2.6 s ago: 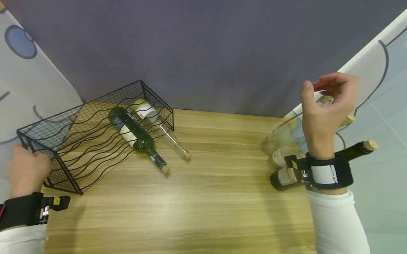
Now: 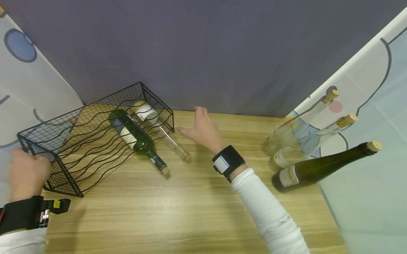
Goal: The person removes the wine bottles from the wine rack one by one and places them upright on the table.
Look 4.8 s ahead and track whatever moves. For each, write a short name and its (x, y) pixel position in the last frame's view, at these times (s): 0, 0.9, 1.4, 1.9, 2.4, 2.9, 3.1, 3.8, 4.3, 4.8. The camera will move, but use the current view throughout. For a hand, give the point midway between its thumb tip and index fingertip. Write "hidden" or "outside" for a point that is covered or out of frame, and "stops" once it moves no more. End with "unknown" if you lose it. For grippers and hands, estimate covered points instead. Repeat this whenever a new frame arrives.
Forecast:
clear wine bottle with white label: (156, 124) (156, 124) (156, 124) (156, 124) (156, 125) (158, 126) (160, 127) (161, 129) (162, 131) (164, 132)
right hand: (183, 119) (178, 139) (178, 143) (177, 147) (177, 147) (178, 152) (178, 153) (180, 154) (182, 157) (185, 158)

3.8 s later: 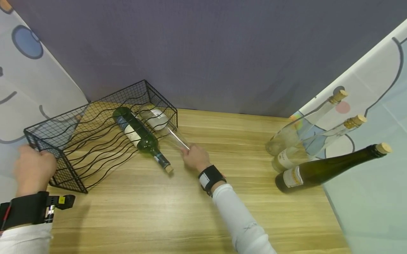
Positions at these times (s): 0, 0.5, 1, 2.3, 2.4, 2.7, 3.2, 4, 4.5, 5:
clear wine bottle with white label: (165, 128) (166, 129) (168, 131) (178, 137) (179, 137) (180, 137) (183, 139) (188, 142) (192, 144) (196, 146)
right hand: (183, 153) (185, 156) (188, 157) (202, 161) (203, 160) (204, 161) (208, 162) (217, 166) (221, 169) (227, 171)

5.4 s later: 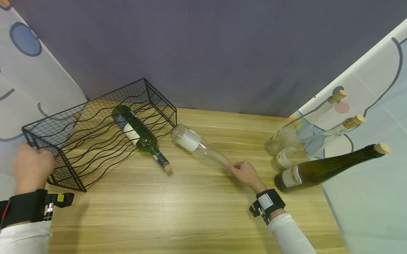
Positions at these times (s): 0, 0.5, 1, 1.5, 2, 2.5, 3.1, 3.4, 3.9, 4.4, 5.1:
clear wine bottle with white label: (200, 147) (202, 145) (204, 144) (205, 143) (206, 142) (209, 141) (208, 140) (209, 140) (215, 134) (219, 133) (223, 134)
right hand: (230, 173) (232, 172) (230, 173) (231, 170) (231, 168) (235, 166) (236, 165) (237, 160) (252, 137) (260, 130) (249, 139)

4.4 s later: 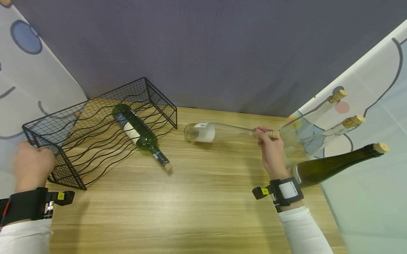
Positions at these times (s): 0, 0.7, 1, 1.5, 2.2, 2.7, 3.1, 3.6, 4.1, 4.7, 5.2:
clear wine bottle with white label: (219, 133) (224, 133) (228, 138) (229, 142) (229, 142) (228, 144) (228, 146) (229, 148) (229, 149) (227, 148) (226, 147)
right hand: (260, 129) (249, 138) (246, 144) (234, 153) (234, 151) (235, 152) (233, 151) (239, 143) (242, 133) (233, 125) (231, 121)

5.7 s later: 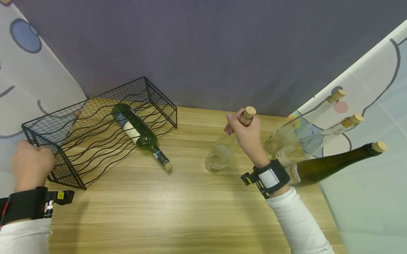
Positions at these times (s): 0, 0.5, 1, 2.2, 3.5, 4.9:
clear wine bottle with white label: (226, 146) (227, 145) (230, 142) (236, 138) (250, 131) (270, 128)
right hand: (231, 120) (233, 118) (236, 115) (243, 112) (262, 103) (288, 99)

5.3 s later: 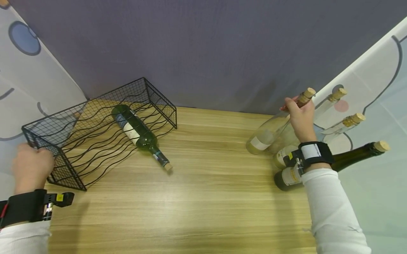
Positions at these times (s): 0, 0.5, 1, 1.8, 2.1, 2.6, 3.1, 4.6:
right hand: (292, 98) (295, 99) (295, 99) (297, 99) (297, 99) (296, 99) (298, 92) (279, 64)

